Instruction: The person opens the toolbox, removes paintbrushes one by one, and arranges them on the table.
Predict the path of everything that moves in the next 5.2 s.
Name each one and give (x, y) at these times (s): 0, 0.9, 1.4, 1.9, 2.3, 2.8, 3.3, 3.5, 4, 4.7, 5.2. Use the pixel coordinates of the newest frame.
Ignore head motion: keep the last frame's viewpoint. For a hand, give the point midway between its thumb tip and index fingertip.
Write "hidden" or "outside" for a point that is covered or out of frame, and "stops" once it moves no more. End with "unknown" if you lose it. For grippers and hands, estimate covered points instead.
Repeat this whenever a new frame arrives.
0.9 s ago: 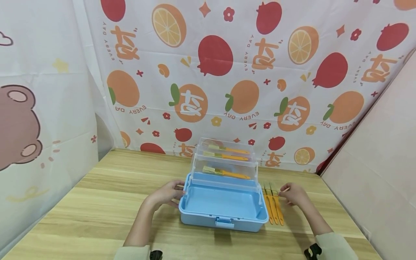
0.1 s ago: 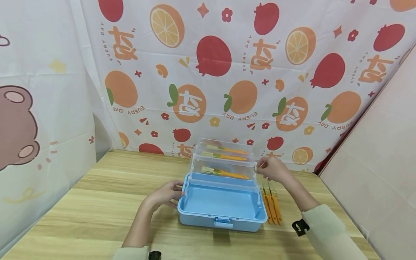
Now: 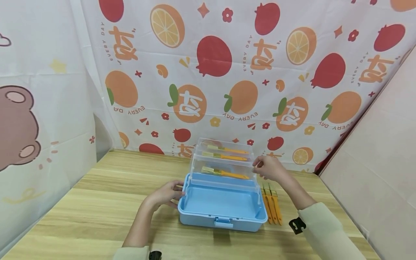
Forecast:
orange-handled paintbrush: (225, 173) (224, 172) (226, 173) (228, 171) (229, 168) (239, 167) (253, 170) (259, 170) (271, 177) (281, 182) (285, 187)
right hand: (242, 170) (219, 175) (219, 175) (220, 171) (224, 173) (235, 173) (251, 175) (256, 175) (268, 182) (278, 189) (281, 194)

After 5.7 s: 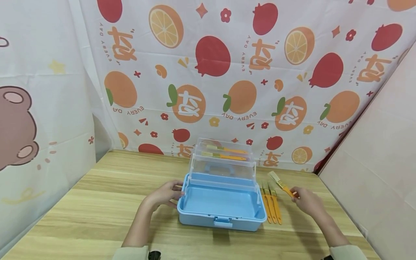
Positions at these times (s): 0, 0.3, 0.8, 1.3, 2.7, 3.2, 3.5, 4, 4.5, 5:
orange-handled paintbrush: (287, 190) (288, 194) (288, 198) (286, 203) (282, 207) stops
right hand: (281, 198) (281, 200) (280, 202) (276, 204) (273, 207) (267, 177) (256, 157) (230, 151) (219, 155) (217, 158)

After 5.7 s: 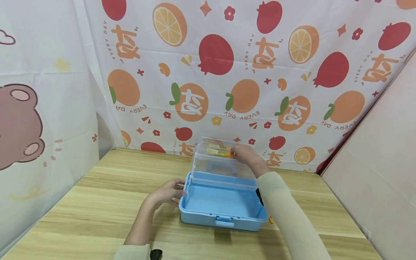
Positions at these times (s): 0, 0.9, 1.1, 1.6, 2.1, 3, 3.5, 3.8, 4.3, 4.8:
orange-handled paintbrush: (229, 153) (230, 153) (231, 153) (232, 150) (241, 157) (263, 164) (276, 171) (281, 177) (286, 184) (289, 192)
right hand: (221, 157) (223, 156) (224, 155) (228, 155) (236, 162) (259, 169) (272, 177) (276, 182) (280, 191) (281, 196)

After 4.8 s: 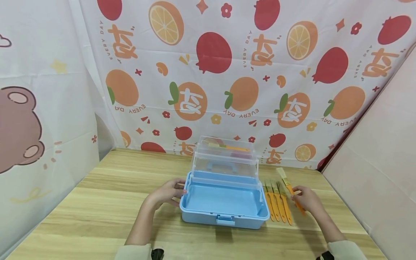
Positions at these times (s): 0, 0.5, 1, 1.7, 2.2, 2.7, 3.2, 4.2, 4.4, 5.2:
orange-handled paintbrush: (291, 190) (294, 195) (293, 199) (294, 202) (294, 203) (293, 203) (292, 203) (291, 204) (291, 204) hidden
right hand: (283, 195) (285, 199) (284, 200) (284, 203) (283, 204) (282, 205) (283, 206) (270, 172) (261, 161) (227, 140)

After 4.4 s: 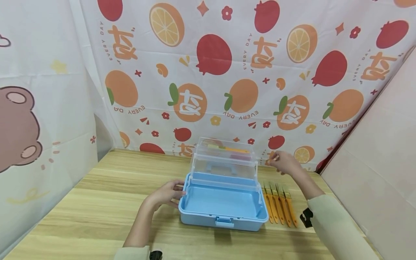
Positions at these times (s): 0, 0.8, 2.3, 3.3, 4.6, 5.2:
orange-handled paintbrush: (228, 149) (228, 149) (228, 149) (229, 146) (231, 145) (242, 150)
right hand: (260, 163) (227, 141) (222, 149) (222, 150) (224, 149) (237, 154)

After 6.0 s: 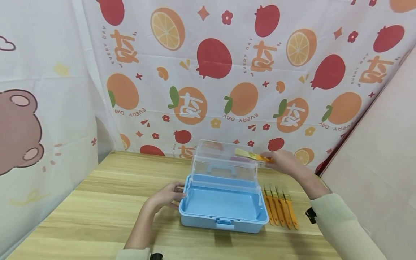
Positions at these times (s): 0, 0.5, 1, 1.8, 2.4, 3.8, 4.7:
orange-handled paintbrush: (257, 157) (272, 164) (288, 174) (297, 191) (300, 202) (300, 208) (299, 209)
right hand: (252, 162) (270, 169) (286, 178) (292, 197) (293, 206) (291, 209) (288, 209)

